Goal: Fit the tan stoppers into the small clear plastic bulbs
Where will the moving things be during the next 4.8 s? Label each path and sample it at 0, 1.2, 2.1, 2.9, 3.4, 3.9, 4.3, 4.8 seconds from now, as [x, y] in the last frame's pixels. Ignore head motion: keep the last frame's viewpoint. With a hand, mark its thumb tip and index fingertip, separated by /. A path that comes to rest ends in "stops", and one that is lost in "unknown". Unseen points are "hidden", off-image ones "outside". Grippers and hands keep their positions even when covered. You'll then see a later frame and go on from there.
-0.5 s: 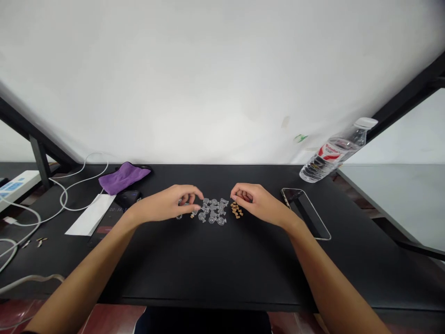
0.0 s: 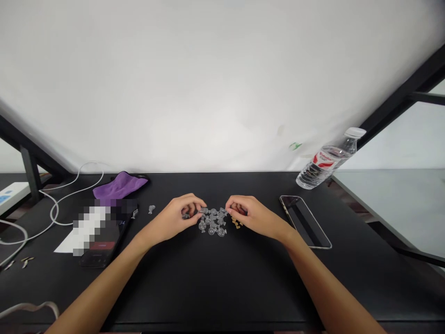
small clear plastic bulb: [204, 211] [198, 210] [185, 215] [207, 215] [211, 216] [197, 215] [196, 218] hidden
small tan stopper: hidden hidden [232, 205] [213, 213] [215, 216] hidden hidden hidden
left hand: [205, 213]/[207, 210] [198, 210]/[200, 209] [187, 215]/[188, 215] [208, 219]/[212, 217] [213, 220]/[213, 220] [198, 216]/[197, 217] [200, 222]/[201, 216] [182, 209]/[182, 208]
right hand: [227, 209]/[229, 215] [236, 208]/[235, 211] [235, 203]/[232, 209] [215, 211]/[220, 222] [215, 214]/[221, 224] [234, 206]/[241, 212] [240, 219]/[245, 222] [239, 212]/[244, 218]

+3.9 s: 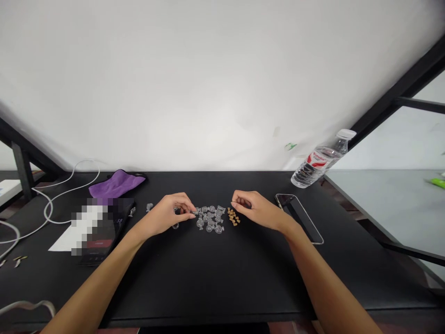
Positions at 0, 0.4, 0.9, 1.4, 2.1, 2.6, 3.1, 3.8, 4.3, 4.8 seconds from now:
small clear plastic bulb: hidden hidden hidden [185, 202] [201, 208] [211, 213] [211, 215] [198, 215] [197, 219] [177, 223]
small tan stopper: hidden hidden hidden [223, 220] [235, 219] [216, 213] [217, 215] hidden hidden hidden
left hand: [197, 214]/[195, 215] [199, 220]/[199, 214] [181, 206]/[180, 206] [188, 204]/[186, 203] [204, 208]/[199, 205] [212, 215]/[209, 211] [213, 220]/[209, 214] [200, 217]/[197, 218] [200, 220]/[199, 218] [183, 232]/[177, 225]
right hand: [232, 203]/[238, 210] [238, 216]/[242, 219] [237, 210]/[241, 215] [226, 222]/[227, 220] [240, 220]/[237, 219] [217, 214]/[218, 221] [218, 216]/[225, 224] [233, 218]/[240, 224] [238, 216]/[243, 219] [239, 210]/[239, 208]

